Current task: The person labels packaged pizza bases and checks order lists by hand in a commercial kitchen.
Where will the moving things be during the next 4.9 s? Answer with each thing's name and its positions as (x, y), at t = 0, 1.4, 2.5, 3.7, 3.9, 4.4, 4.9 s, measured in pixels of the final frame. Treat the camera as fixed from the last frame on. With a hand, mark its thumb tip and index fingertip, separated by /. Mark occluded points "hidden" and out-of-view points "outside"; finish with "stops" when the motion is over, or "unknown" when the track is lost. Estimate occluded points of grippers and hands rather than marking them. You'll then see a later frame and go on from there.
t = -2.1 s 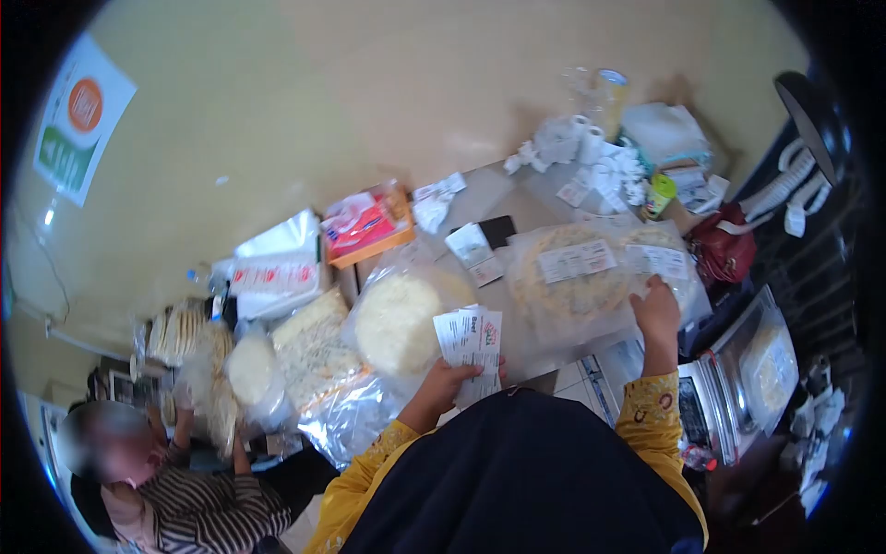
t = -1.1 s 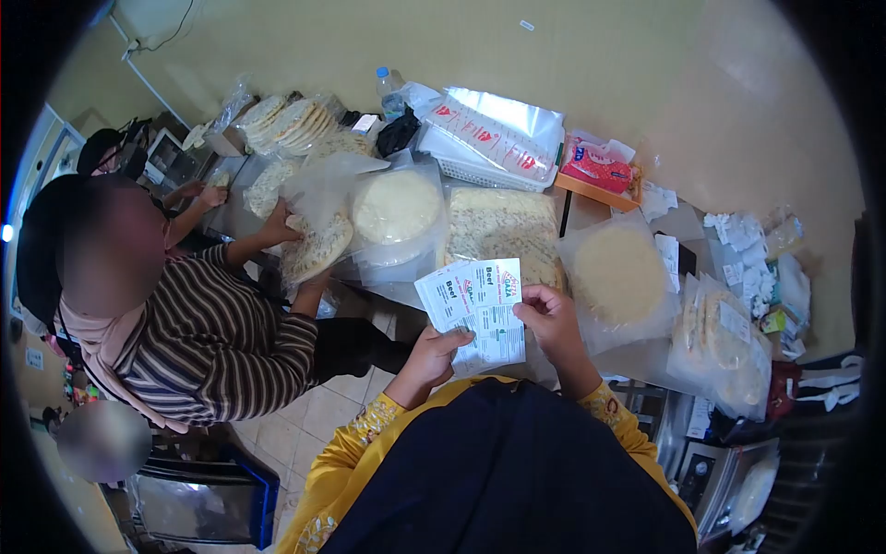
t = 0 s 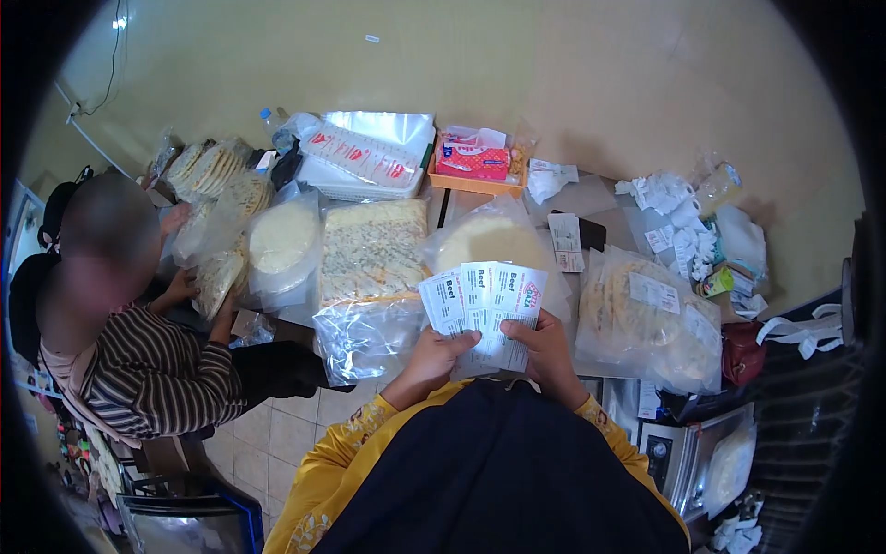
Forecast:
stack of white Beef product labels: (485, 310) (495, 306) (450, 318) (566, 287) (540, 292) (595, 273) (590, 335)
long strip of small white stickers: hidden hidden hidden hidden hidden (698, 198) (688, 352)
left hand: (477, 338)/(479, 316) (465, 340)/(470, 315) (427, 344)/(442, 321) (577, 302)/(570, 288) (559, 307)/(540, 300) (616, 272)/(602, 273) (615, 325)/(610, 321)
right hand: (507, 327)/(505, 309) (527, 313)/(524, 295) (474, 337)/(478, 317) (684, 243)/(683, 239) (675, 248)/(674, 251) (699, 210)/(698, 209) (697, 344)/(703, 310)

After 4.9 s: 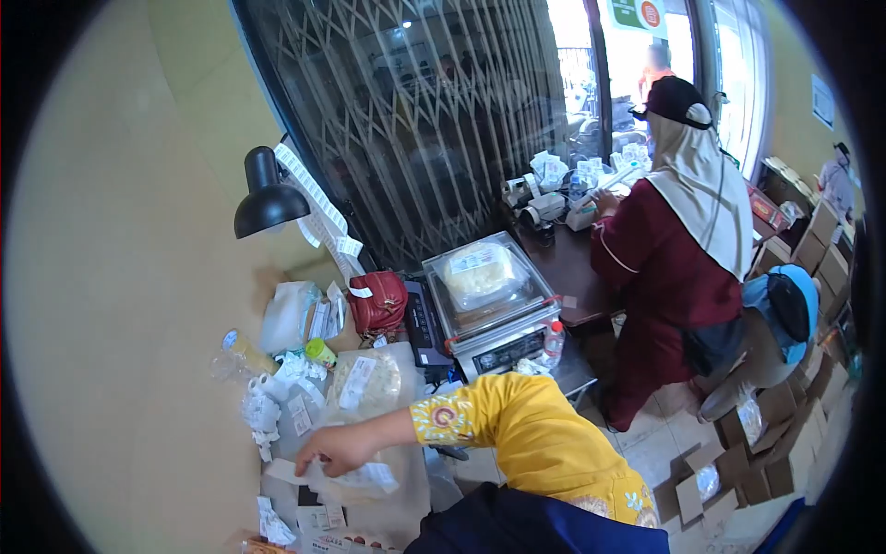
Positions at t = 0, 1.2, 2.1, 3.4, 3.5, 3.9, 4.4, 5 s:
stack of white Beef product labels: (363, 543) outside outside hidden hidden outside outside outside
long strip of small white stickers: (339, 478) (501, 552) outside outside outside outside outside outside
left hand: (345, 531)/(351, 521) outside outside unknown
right hand: (329, 472)/(300, 475) (509, 549)/(483, 552) outside unknown

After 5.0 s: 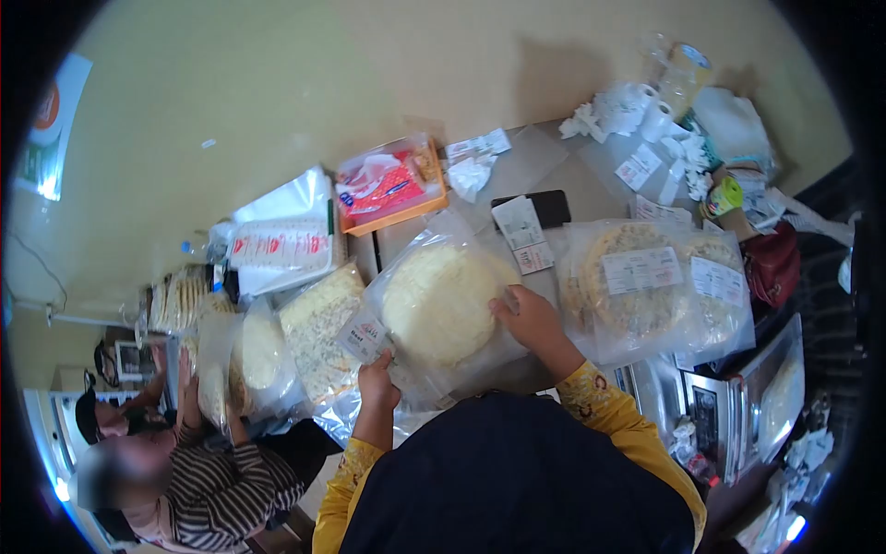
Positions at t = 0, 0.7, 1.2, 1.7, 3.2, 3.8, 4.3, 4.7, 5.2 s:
stack of white Beef product labels: (375, 348) (342, 425) (347, 438) (354, 440) (296, 455) (286, 454) (305, 412) (305, 392) (309, 388)
long strip of small white stickers: (424, 406) (403, 419) (393, 437) hidden (339, 458) (314, 447) (351, 414) (307, 362) (357, 376)
left hand: (387, 350)/(388, 342) (350, 423)/(351, 405) (355, 438)/(356, 419) (363, 441)/(361, 420) (307, 464)/(303, 438) (291, 467)/(298, 442) (308, 421)/(315, 397) (311, 403)/(316, 376) (315, 388)/(317, 368)
right hand: (495, 305)/(509, 291) (471, 324)/(482, 286) (439, 356)/(436, 324) (445, 366)/(442, 339) (351, 431)/(347, 414) (321, 449)/(326, 443) (343, 404)/(343, 381) (312, 376)/(308, 344) (357, 376)/(351, 351)

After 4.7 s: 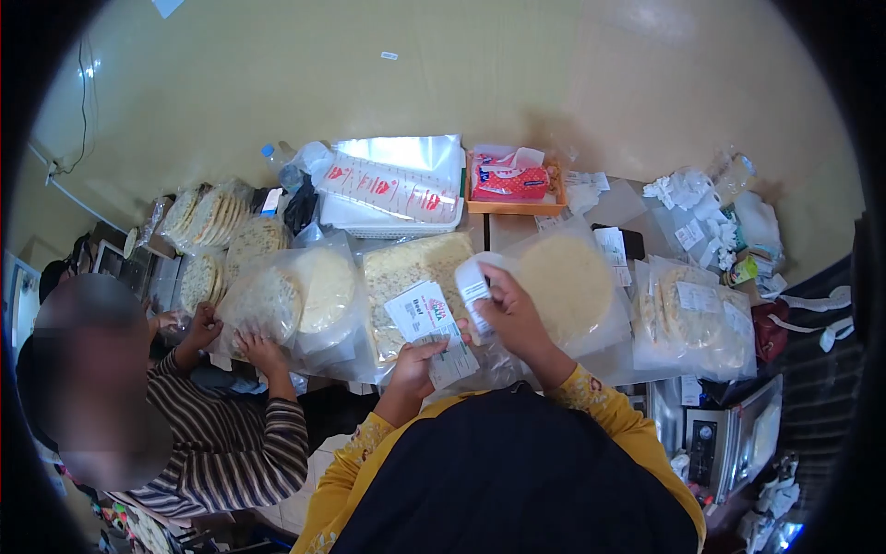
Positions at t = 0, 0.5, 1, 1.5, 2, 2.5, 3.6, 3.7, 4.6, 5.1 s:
stack of white Beef product labels: (432, 331) (431, 330) (477, 328) (433, 354) (396, 378) (436, 366) (591, 193) (583, 199) (511, 287) (411, 401)
long strip of small white stickers: (473, 291) (500, 324) (521, 323) (469, 353) (472, 369) (475, 384) (494, 346) (487, 344) (527, 349) (430, 376)
left hand: (443, 342)/(449, 317) (443, 330)/(443, 312) (485, 330)/(491, 317) (437, 358)/(450, 345) (406, 387)/(418, 371) (433, 378)/(448, 363) (494, 348)/(487, 334) (494, 349)/(487, 335) (476, 339)/(483, 317) (406, 395)/(424, 377)
right hand: (479, 306)/(478, 273) (503, 323)/(499, 299) (520, 329)/(512, 308) (468, 362)/(458, 343) (419, 398)/(424, 384) (460, 385)/(466, 378) (599, 197)/(597, 196) (590, 204)/(588, 202) (534, 297)/(526, 295) (432, 400)/(434, 393)

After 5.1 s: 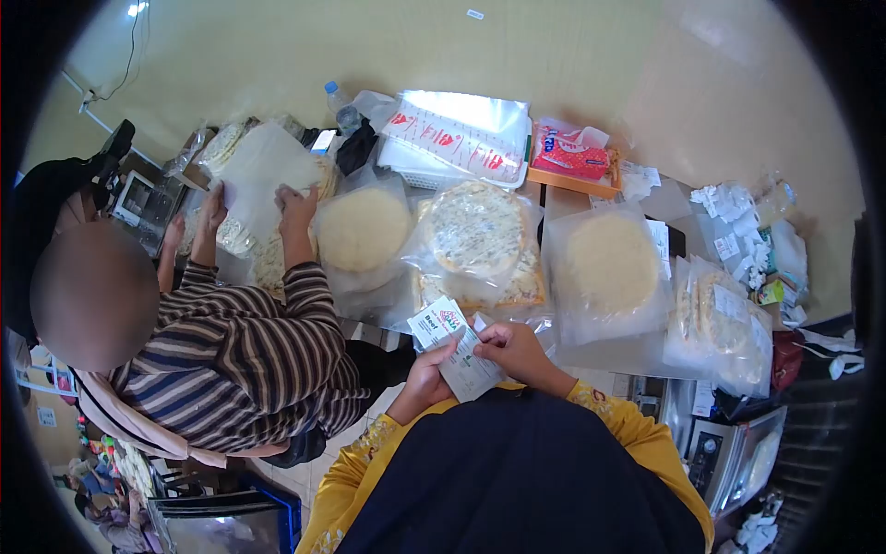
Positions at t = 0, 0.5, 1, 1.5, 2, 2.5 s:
stack of white Beef product labels: (455, 348) (385, 362) (377, 355) (386, 354) (396, 349) (389, 352)
long strip of small white stickers: (480, 324) (461, 382) (428, 366) (435, 364) stops
single white Beef product label: hidden (434, 336) (481, 264) (541, 300) (513, 292) (495, 230)
left hand: (453, 339)/(471, 325) (383, 355)/(396, 339) (376, 350)/(388, 334) (384, 349)/(397, 333) (396, 345)/(410, 330) (387, 350)/(401, 335)
right hand: (477, 350)/(479, 343) (450, 342)/(449, 335) (483, 280)/(484, 274) (548, 310)/(542, 306) (519, 306)/(520, 308) (496, 235)/(494, 237)

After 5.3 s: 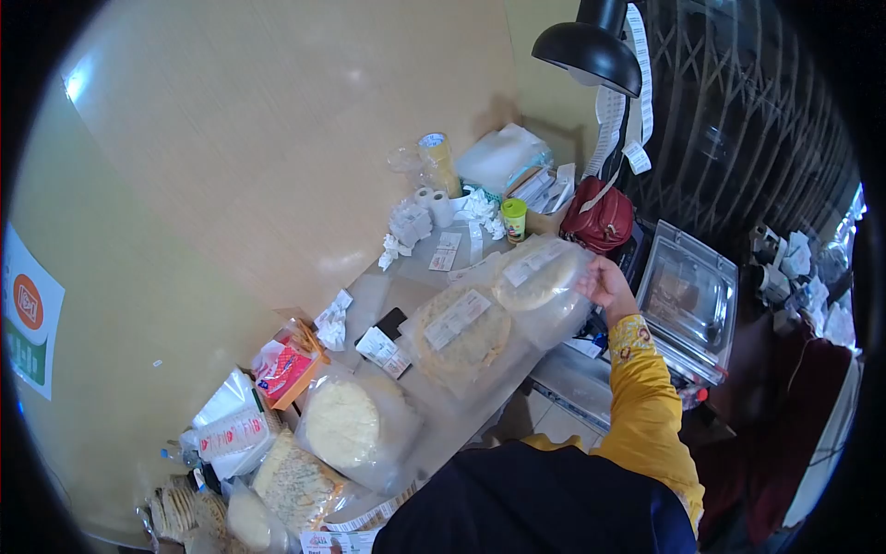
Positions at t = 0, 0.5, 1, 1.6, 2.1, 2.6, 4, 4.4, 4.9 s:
stack of white Beef product labels: hidden hidden (350, 532) (352, 541) outside outside outside outside outside
long strip of small white stickers: hidden hidden (389, 494) (390, 503) (363, 543) outside outside outside outside
right hand: (590, 264)/(575, 254) (605, 275)/(588, 263) (598, 279)/(595, 281) (518, 293)/(529, 260) (499, 268)/(501, 238) (364, 398)/(354, 370) outside (339, 548)/(328, 536) (383, 536)/(372, 529)

